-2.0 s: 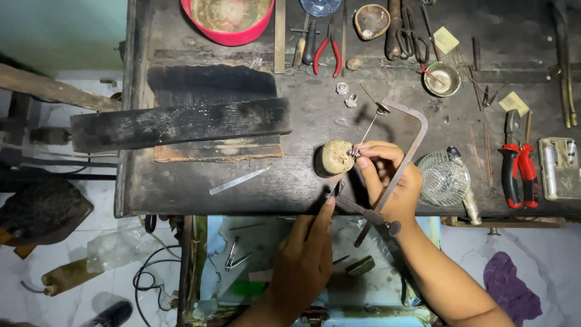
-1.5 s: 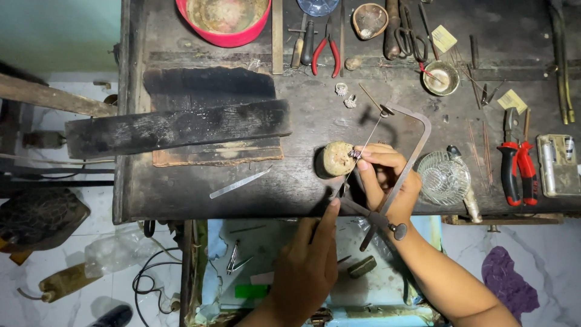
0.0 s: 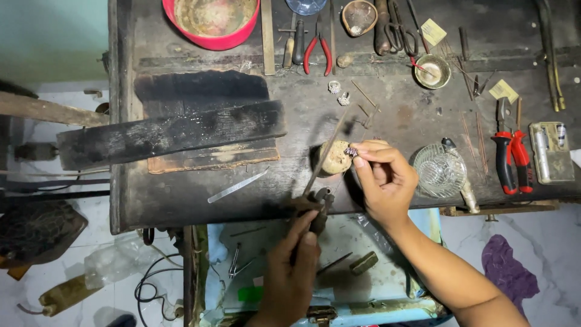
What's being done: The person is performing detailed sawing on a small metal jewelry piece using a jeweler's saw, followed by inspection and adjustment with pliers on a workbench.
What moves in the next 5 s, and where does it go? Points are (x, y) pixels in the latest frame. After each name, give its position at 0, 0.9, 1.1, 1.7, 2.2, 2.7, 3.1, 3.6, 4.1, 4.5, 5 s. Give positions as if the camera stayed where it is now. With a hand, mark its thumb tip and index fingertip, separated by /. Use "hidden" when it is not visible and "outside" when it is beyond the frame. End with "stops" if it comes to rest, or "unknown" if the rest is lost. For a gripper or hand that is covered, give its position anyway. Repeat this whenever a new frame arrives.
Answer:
jeweler's saw with metal frame: (313, 178) (297, 176) (295, 179) (255, 142) (206, 170) (176, 190) (172, 205) (181, 195) (178, 198) (172, 207) (196, 188)
small ornate metal jewelry piece: (350, 152) (350, 151) (351, 152) (379, 159) (360, 226) (350, 230) (348, 233) (348, 231) (348, 231) (349, 234) (352, 218)
left hand: (310, 238)/(321, 215) (306, 234)/(317, 213) (305, 238)/(315, 218) (328, 227)/(320, 205) (352, 229)/(329, 214) (352, 238)/(319, 223) (351, 248)/(321, 229) (353, 245)/(325, 225) (352, 243)/(325, 227) (355, 247)/(326, 229) (337, 227)/(316, 209)
right hand: (359, 158)/(363, 159) (359, 158)/(364, 161) (360, 157)/(364, 160) (389, 165)/(391, 165) (367, 236)/(364, 221) (362, 234)/(349, 220) (360, 224)/(347, 214) (360, 226)/(358, 215) (361, 227)/(355, 210) (363, 227)/(351, 212) (359, 225)/(363, 212)

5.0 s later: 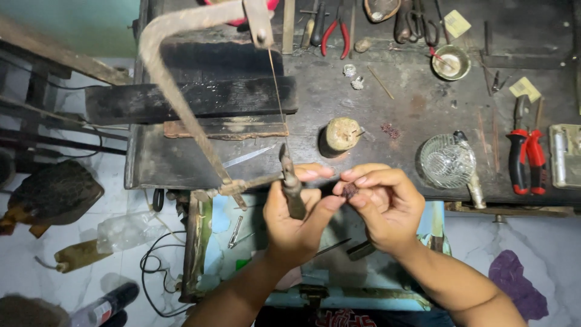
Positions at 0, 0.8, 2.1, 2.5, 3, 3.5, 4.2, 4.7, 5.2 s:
jeweler's saw with metal frame: (203, 144) (308, 148) (303, 151) (308, 139) (313, 131) (314, 129) (308, 139) (302, 147) (307, 138)
small ornate metal jewelry piece: (350, 191) (357, 132) stops
left hand: (334, 197)/(315, 177) (324, 215)/(330, 187) (315, 221)/(322, 193) (323, 210)/(329, 179) (328, 199)/(328, 168) (327, 199)/(331, 170) (320, 206)/(328, 180) (317, 215)/(324, 187) (321, 207)/(326, 178)
right hand: (356, 198)/(361, 185) (364, 135)/(365, 132) (362, 138)/(367, 142) (363, 139)/(368, 136) stops

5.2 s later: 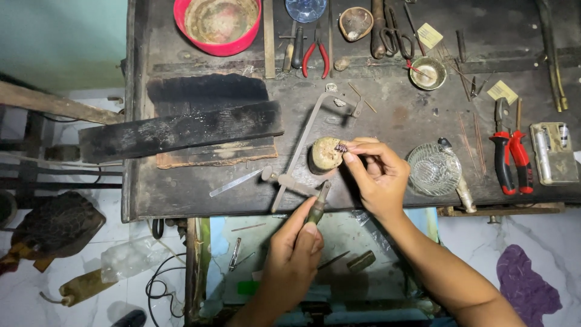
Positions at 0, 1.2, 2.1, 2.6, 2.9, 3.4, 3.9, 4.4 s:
jeweler's saw with metal frame: (295, 158) (290, 170) (280, 168) stops
small ornate metal jewelry piece: (341, 148) (341, 149) (364, 145) (381, 183) (387, 190) (389, 193) (377, 170) (353, 145)
left hand: (314, 225)/(317, 194) (309, 236)/(317, 207) (298, 225)/(297, 199) (300, 223)/(300, 200) stops
right hand: (348, 155)/(351, 152) (348, 155)/(352, 154) (369, 153)/(381, 149) (378, 190)/(387, 178) (379, 199)/(408, 184) (377, 203)/(416, 186) (383, 176)/(386, 169) (358, 155)/(361, 139)

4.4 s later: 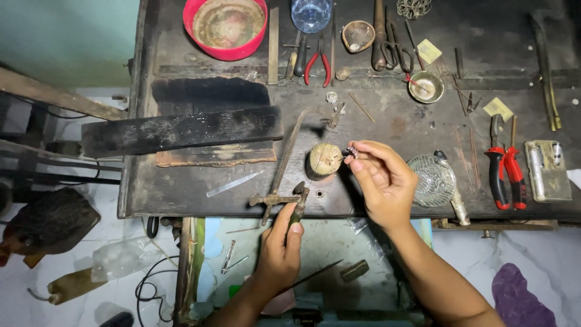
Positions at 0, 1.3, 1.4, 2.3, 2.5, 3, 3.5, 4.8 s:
jeweler's saw with metal frame: (279, 176) (364, 185) (364, 187) (378, 179) (377, 179) (376, 181) (373, 183) (369, 194)
left hand: (297, 225)/(299, 205) (314, 232)/(321, 202) (314, 230)/(320, 202) (319, 232)/(329, 197) (322, 232)/(330, 195) (318, 235)/(330, 197) (325, 235)/(330, 201) (320, 241)/(316, 256)
right hand: (354, 162)/(358, 147) (345, 161)/(345, 154) (345, 160)/(345, 156) (345, 161)/(349, 160) (346, 160)/(349, 160) (346, 161)/(348, 161) (344, 161)/(347, 161) (344, 160)/(348, 155)

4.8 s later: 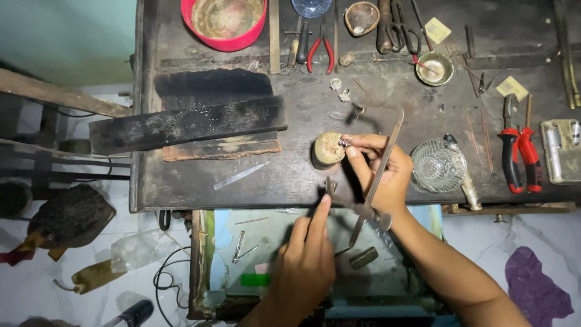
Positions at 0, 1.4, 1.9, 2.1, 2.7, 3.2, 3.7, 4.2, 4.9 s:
jeweler's saw with metal frame: (376, 182) (379, 177) (370, 187) (373, 180) (345, 189) (311, 163) (295, 179) (300, 158) (297, 164)
left hand: (326, 231)/(323, 246) (326, 229)/(328, 195) (322, 238)/(325, 204) (326, 230)/(326, 200) (315, 246)/(317, 210) (316, 226)/(322, 197) (309, 241)/(313, 212) (317, 225)/(322, 196) (314, 229)/(320, 202)

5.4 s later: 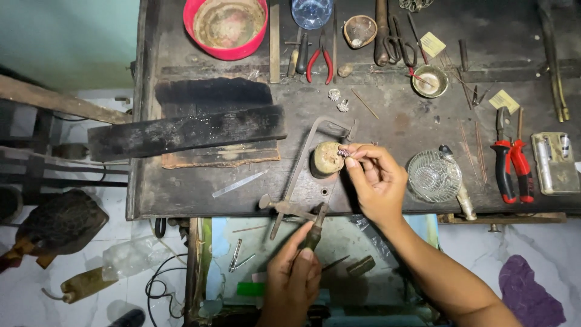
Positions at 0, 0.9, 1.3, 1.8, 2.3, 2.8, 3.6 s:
jeweler's saw with metal frame: (292, 183) (291, 183) (296, 181) (381, 191) (383, 186) (381, 190) (257, 199)
left hand: (309, 249)/(312, 221) (310, 247)/(312, 219) (310, 246)/(316, 219) (316, 242)/(323, 215) (324, 236)/(327, 206) (321, 241)/(325, 210) (267, 260)/(271, 231)

